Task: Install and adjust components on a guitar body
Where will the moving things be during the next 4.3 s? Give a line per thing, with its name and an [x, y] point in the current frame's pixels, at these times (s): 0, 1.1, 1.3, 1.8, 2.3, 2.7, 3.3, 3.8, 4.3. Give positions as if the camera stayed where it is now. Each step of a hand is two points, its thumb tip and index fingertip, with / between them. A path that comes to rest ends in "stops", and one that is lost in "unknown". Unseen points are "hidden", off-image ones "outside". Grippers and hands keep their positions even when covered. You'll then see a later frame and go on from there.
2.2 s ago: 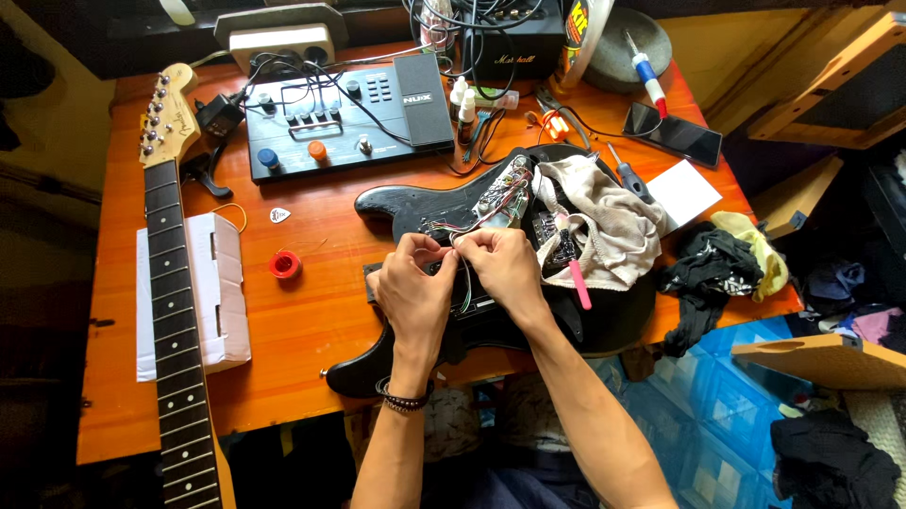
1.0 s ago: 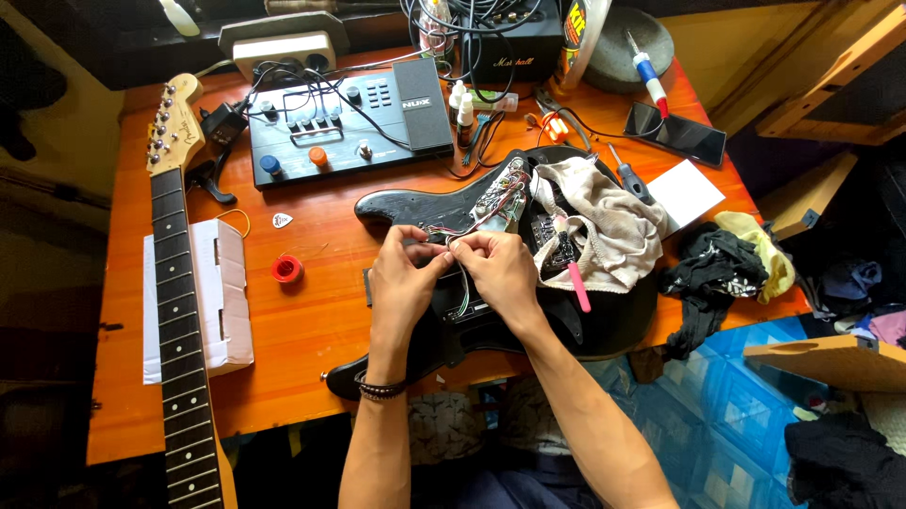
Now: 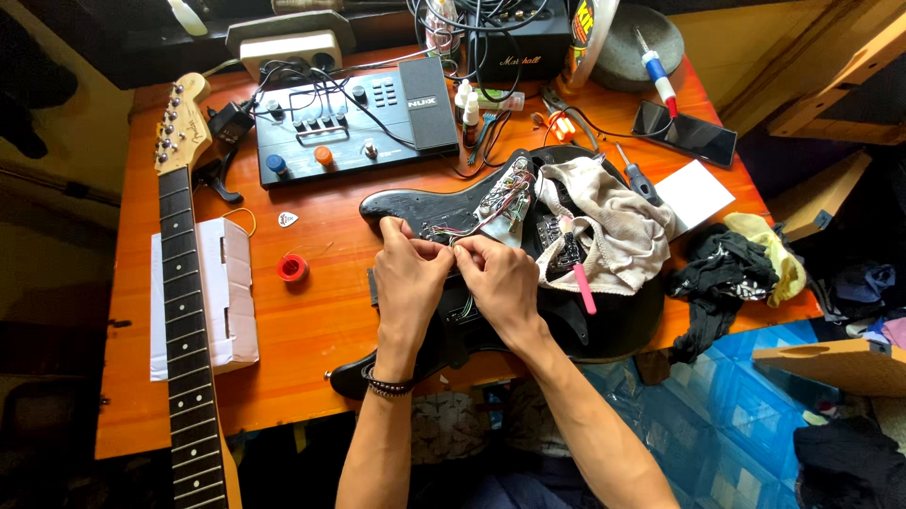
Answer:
left hand: [445, 254]/[413, 234] [455, 260]/[457, 223] [447, 253]/[464, 228] [452, 254]/[430, 226] [454, 247]/[427, 220] [452, 246]/[428, 227] [451, 246]/[418, 231] stops

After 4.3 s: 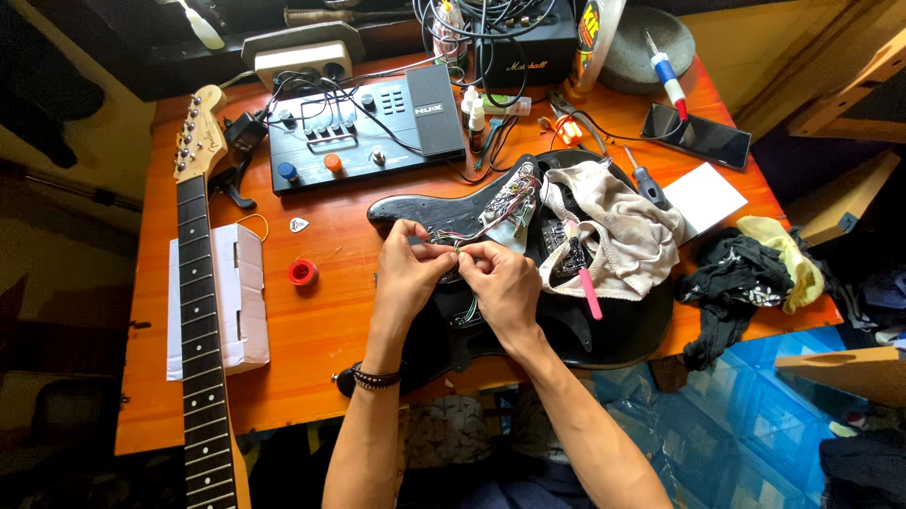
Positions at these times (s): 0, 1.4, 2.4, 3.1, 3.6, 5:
right hand: [463, 260]/[460, 252] [451, 287]/[447, 256] [495, 292]/[488, 287] [463, 290]/[472, 293] [464, 283]/[475, 295] [463, 281]/[473, 294]

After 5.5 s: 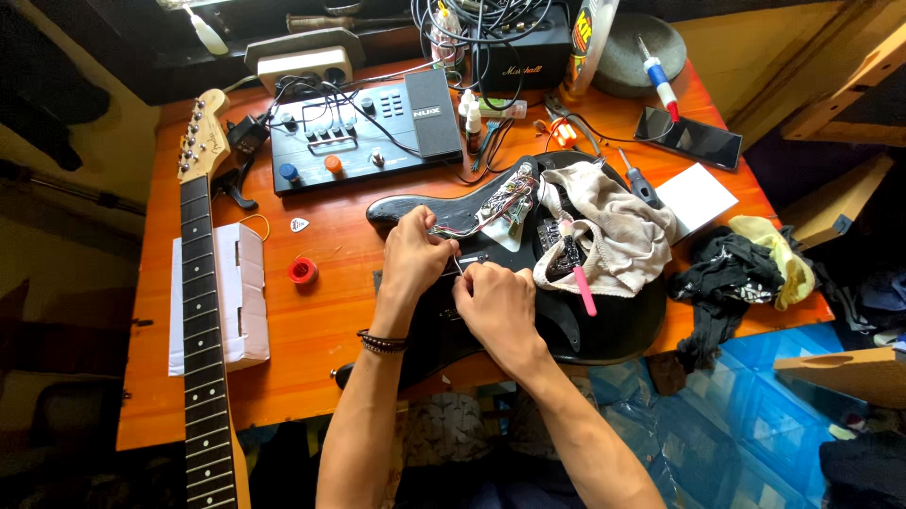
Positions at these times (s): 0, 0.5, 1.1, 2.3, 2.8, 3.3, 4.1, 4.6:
bundle of thin colored pickup wires: [453, 254] [451, 251] [470, 234] [476, 226] [480, 223] [481, 222] [465, 236] [464, 237]
left hand: [453, 246]/[432, 232] [453, 239]/[440, 232] [452, 243]/[436, 215] [477, 238]/[465, 222] [470, 228]/[467, 230] [474, 229]/[474, 232] [459, 240]/[465, 235] [458, 240]/[462, 228]
right hand: [458, 280]/[466, 293] [460, 281]/[466, 293] [464, 284]/[468, 293] [497, 221]/[489, 210] [494, 211]/[498, 216] [499, 218]/[496, 219] [493, 230]/[499, 227] [486, 228]/[500, 231]

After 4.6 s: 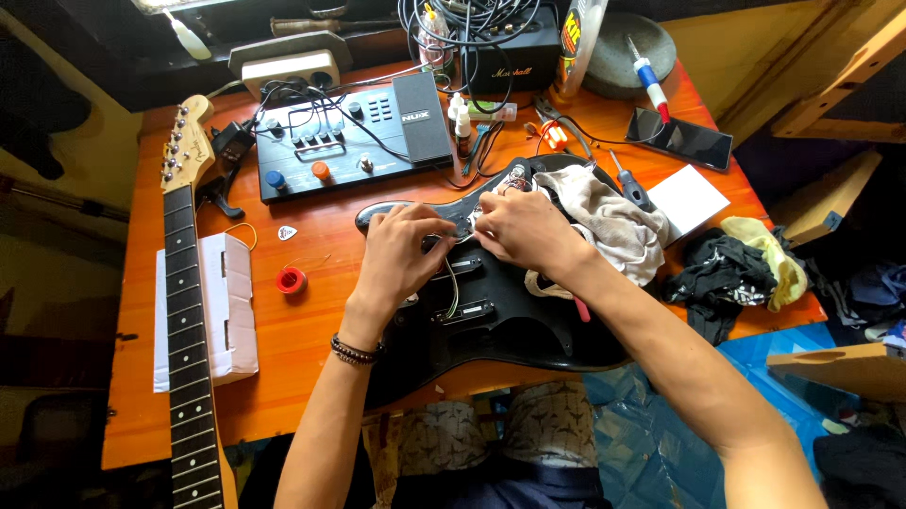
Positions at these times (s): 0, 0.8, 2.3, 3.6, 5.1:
pink-handled brush: [583, 310] [583, 310] [583, 310] [542, 278] hidden
bundle of thin colored pickup wires: [457, 242] [450, 240] [441, 257] stops
left hand: [451, 245]/[455, 233] [444, 241]/[450, 221] [472, 362]/[420, 325] [436, 332]/[433, 312] [445, 333]/[437, 308]
right hand: [480, 232]/[494, 235] [478, 232]/[491, 234] [524, 333]/[528, 300] [538, 280]/[542, 276] [380, 242]/[394, 240]

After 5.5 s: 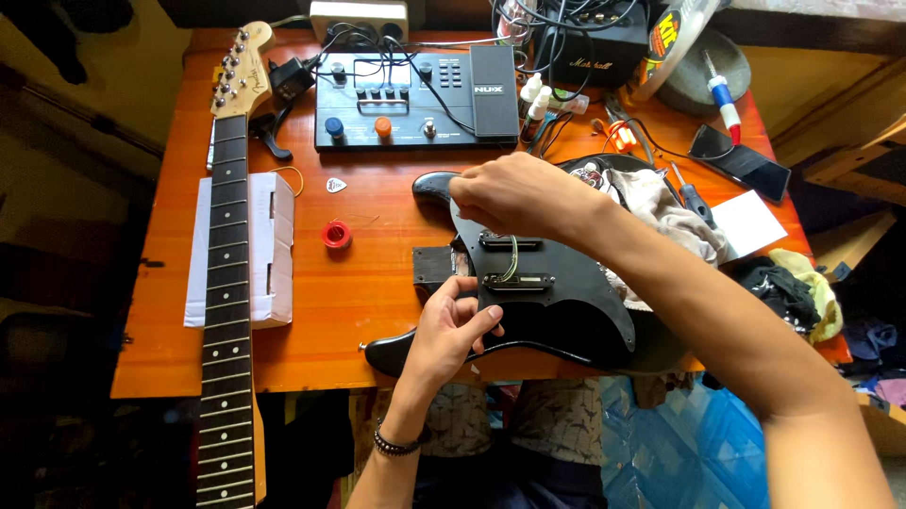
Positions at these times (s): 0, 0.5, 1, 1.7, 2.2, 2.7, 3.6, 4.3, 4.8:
pink-handled brush: hidden hidden hidden hidden [454, 180] [465, 143] [471, 149] [494, 130] [501, 137]
left hand: [499, 313]/[490, 285] [503, 317]/[494, 292] [501, 320]/[489, 294] stops
right hand: [463, 208]/[479, 207] [439, 197]/[453, 191] [426, 198]/[438, 198] [421, 197]/[433, 199] [423, 156]/[441, 154] [446, 130]/[463, 136] [448, 130]/[471, 140] [473, 108]/[494, 122] [487, 111]/[500, 126]

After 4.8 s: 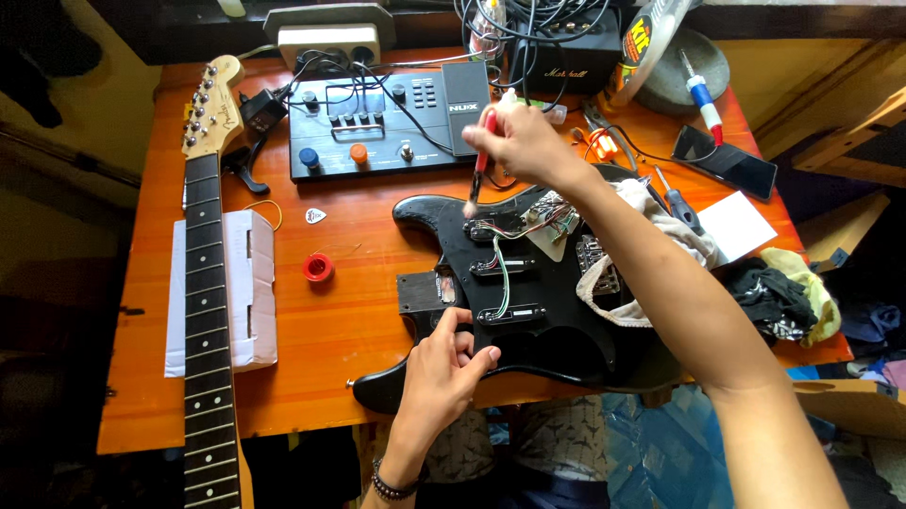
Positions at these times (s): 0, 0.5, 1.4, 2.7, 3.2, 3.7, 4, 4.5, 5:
pink-handled brush: [481, 161] [524, 159] [551, 139] [501, 166] [509, 159] [523, 149] [518, 164] [512, 145] [508, 159]
right hand: [465, 136]/[479, 150] [507, 142]/[519, 154] [533, 130]/[551, 133] [490, 138]/[498, 158] [495, 139]/[508, 150] [505, 120]/[516, 131] [498, 144]/[511, 158] [503, 115]/[508, 133] [497, 134]/[511, 151]

